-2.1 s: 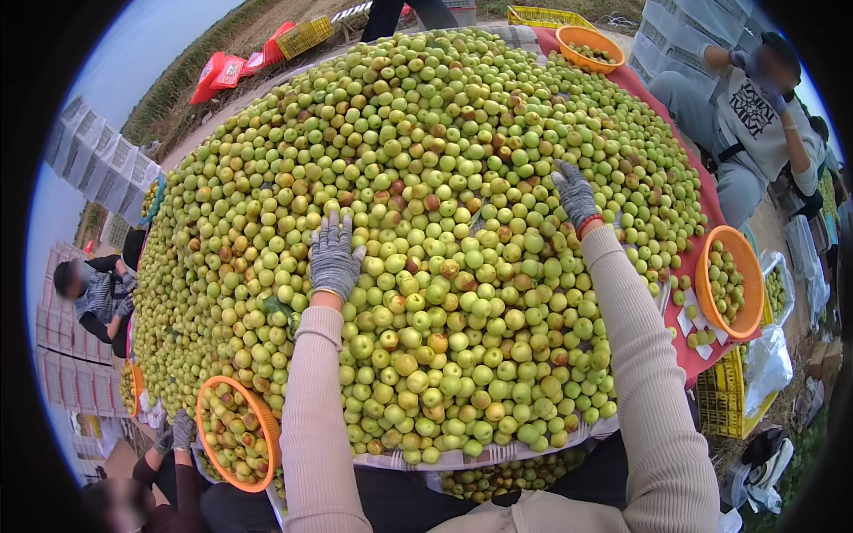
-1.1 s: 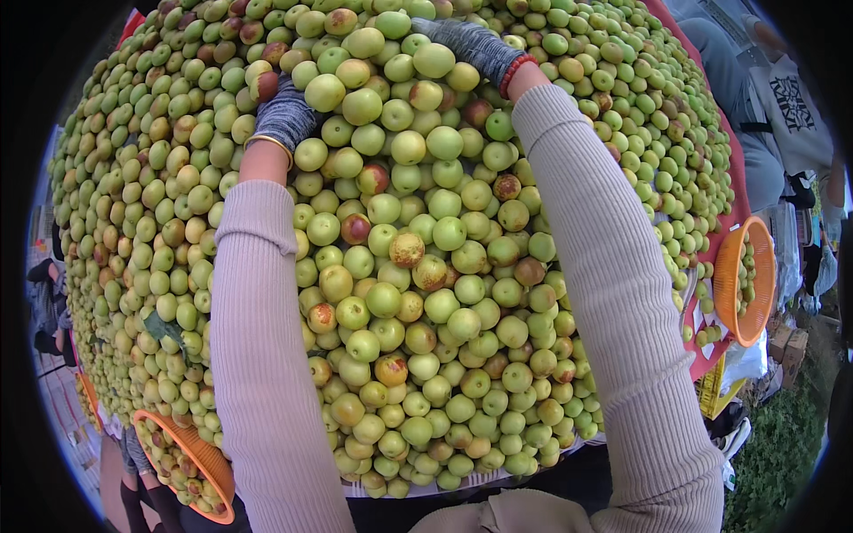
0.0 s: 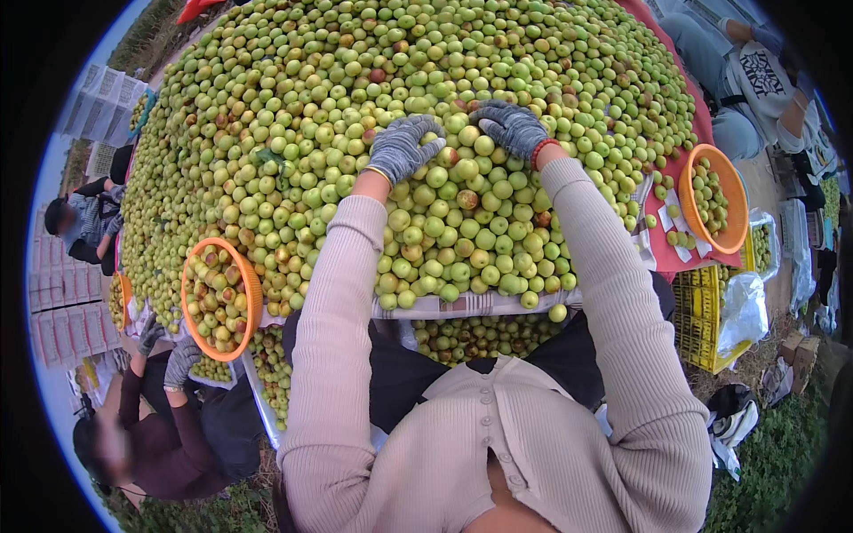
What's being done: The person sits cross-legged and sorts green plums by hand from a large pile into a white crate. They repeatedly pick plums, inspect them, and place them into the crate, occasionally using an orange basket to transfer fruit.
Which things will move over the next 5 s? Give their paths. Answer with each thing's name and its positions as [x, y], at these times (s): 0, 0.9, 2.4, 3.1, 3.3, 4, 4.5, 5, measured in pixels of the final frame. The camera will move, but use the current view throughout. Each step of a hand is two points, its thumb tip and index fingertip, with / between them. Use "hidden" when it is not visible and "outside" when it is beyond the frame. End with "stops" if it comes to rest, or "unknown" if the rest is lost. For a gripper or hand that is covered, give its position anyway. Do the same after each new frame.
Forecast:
left hand: [439, 144]/[438, 132] [402, 240]/[399, 209] [354, 245]/[384, 233] [450, 303]/[450, 290] [447, 247]/[447, 221] [373, 181]/[374, 161] [399, 173]/[405, 156] [256, 377]/[251, 372]
right hand: [483, 124]/[477, 116] [441, 175]/[450, 157] [419, 241]/[429, 257] [477, 254]/[464, 240] [444, 185]/[442, 155] [475, 112]/[478, 103] [443, 164]/[449, 148] [411, 157]/[418, 150]

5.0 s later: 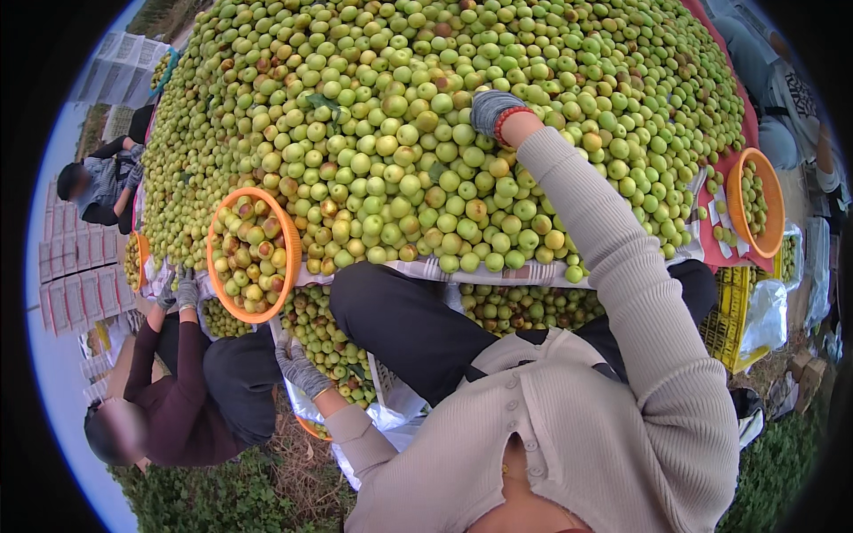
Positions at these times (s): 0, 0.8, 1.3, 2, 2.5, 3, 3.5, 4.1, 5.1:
yellow-green plum: hidden hidden [562, 191] [500, 305] [341, 338] hidden hidden hidden hidden
yellow plum with red blush: hidden hidden [581, 216] [523, 322] [519, 322] hidden hidden hidden hidden
left hand: [286, 340]/[280, 335] [473, 108]/[474, 94] [495, 148]/[503, 139] [299, 337]/[295, 328] [356, 334]/[347, 326] [445, 309]/[443, 295] [479, 190]/[483, 160] [336, 177]/[315, 162] [294, 244]/[321, 251]
right hand: [476, 115]/[483, 109] [495, 89]/[514, 85] [566, 143]/[525, 167] [509, 275]/[474, 310] [507, 294]/[482, 309] [527, 306]/[519, 294] [514, 193]/[508, 163] [507, 169]/[504, 158] [554, 95]/[549, 80]

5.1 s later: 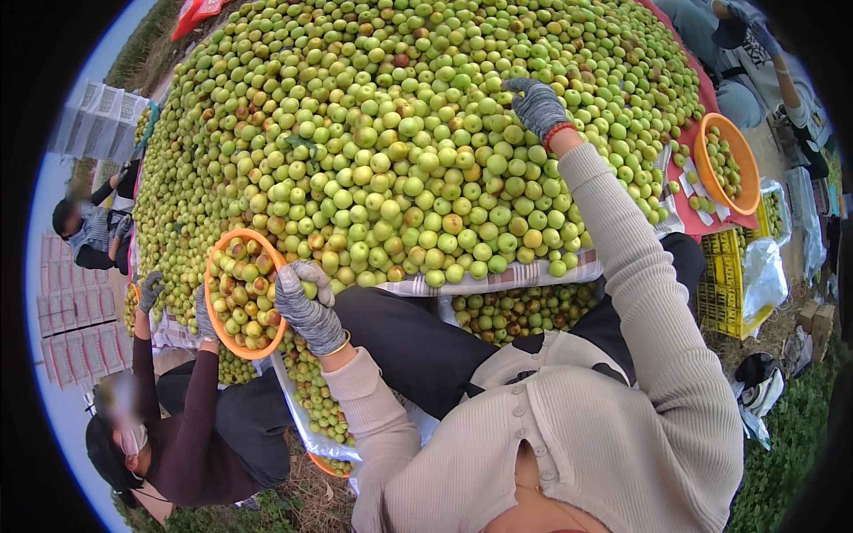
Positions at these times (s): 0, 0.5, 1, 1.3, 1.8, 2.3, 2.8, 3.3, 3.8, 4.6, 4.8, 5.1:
left hand: [286, 273]/[313, 278] [403, 267]/[402, 256] [505, 170]/[499, 152] [453, 177]/[442, 167] [427, 169]/[424, 157] [419, 184]/[422, 168] [433, 196]/[432, 176] [436, 197]/[437, 173] [435, 194]/[435, 174] [458, 187]/[467, 174] [499, 221]/[516, 214] [515, 247]/[531, 240]
right hand: [510, 105]/[504, 91] [464, 120]/[476, 116] [488, 93]/[479, 86] [506, 82]/[514, 72] [547, 315]/[535, 299] [466, 141]/[457, 121] [447, 108]/[463, 108] [426, 45]/[431, 32] [399, 71]/[411, 70] [535, 293]/[525, 281] [572, 167]/[572, 143] [513, 106]/[511, 93]

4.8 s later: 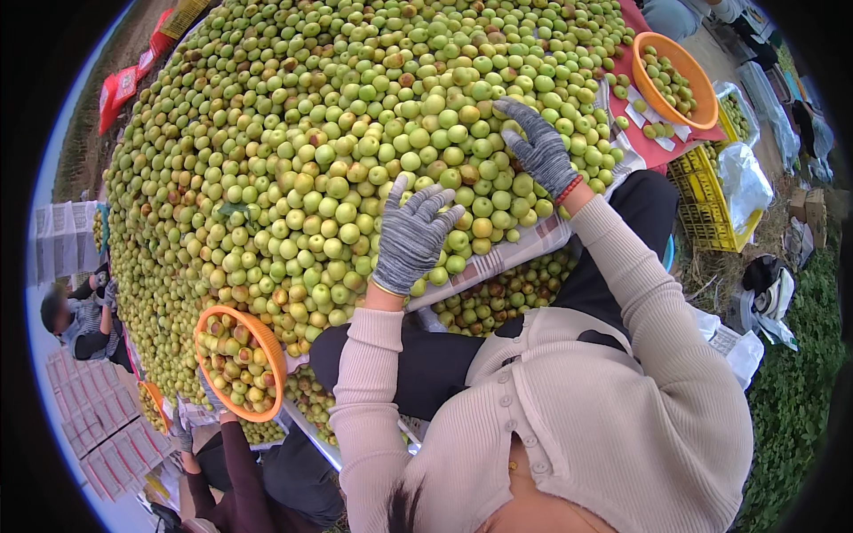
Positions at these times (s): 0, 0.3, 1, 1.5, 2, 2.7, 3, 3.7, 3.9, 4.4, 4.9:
handful of green plums: hidden hidden hidden hidden hidden hidden hidden [426, 232] [331, 290] hidden hidden
left hand: [441, 222]/[456, 210] [466, 243]/[481, 230] [428, 219]/[431, 201] [417, 215]/[425, 201] [399, 195]/[414, 181] [450, 214]/[449, 192] [452, 223]/[450, 205] [413, 189]/[442, 182] [302, 277]/[319, 264] [297, 407]/[284, 402] [349, 146]/[336, 121]
right hand: [502, 140]/[495, 115] [424, 96]/[419, 83] [480, 56]/[486, 48] [458, 31]/[449, 16] [459, 48]/[456, 39] [466, 84]/[457, 73] [456, 79]/[452, 70] [443, 200]/[428, 182] [489, 238]/[490, 245] [500, 205]/[484, 186] [466, 167]/[453, 155]

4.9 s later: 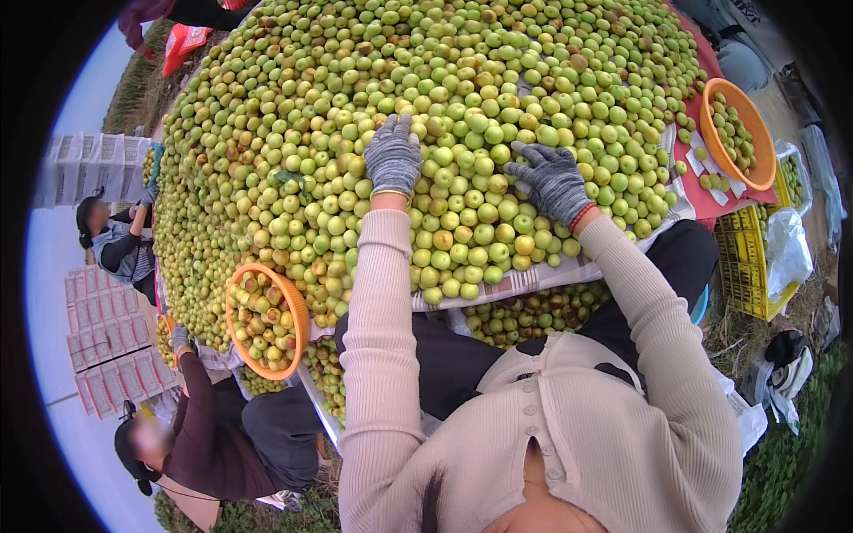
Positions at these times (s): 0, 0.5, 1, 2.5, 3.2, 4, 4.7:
left hand: [413, 139]/[403, 112] [418, 133]/[414, 119] [357, 213]/[394, 213] [446, 308]/[456, 306] [388, 253]/[379, 225] [481, 223]/[476, 182] [472, 186]/[450, 145]
right hand: [522, 182]/[511, 168] [488, 101]/[476, 90] [451, 84]/[448, 82] [539, 299]/[534, 303] [494, 228]/[474, 200] [585, 134]/[589, 126] [484, 102]/[483, 75]

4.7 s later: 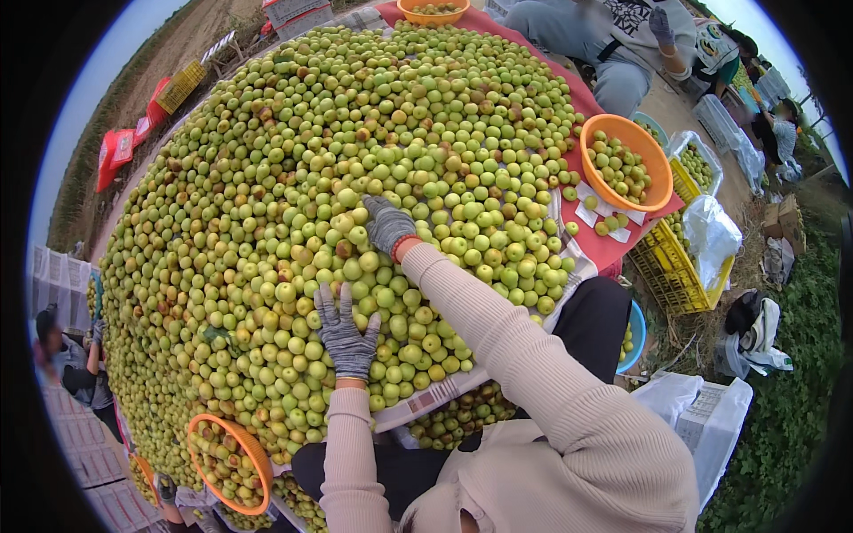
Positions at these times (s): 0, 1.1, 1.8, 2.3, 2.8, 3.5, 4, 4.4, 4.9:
left hand: [375, 316]/[344, 285] [381, 321]/[366, 299] [381, 317]/[368, 292] [379, 315]/[366, 289] [378, 312]/[365, 290] [377, 317]/[366, 293] [375, 318]/[364, 297] [372, 321]/[362, 301] [364, 310]/[343, 287]
right hand: [371, 227]/[366, 199] [363, 140]/[358, 123] [348, 177]/[340, 173] [420, 310]/[413, 313] [420, 358]/[401, 351] [417, 147]/[414, 137] [380, 185]/[372, 175] [469, 115]/[479, 102] [406, 205]/[396, 177]

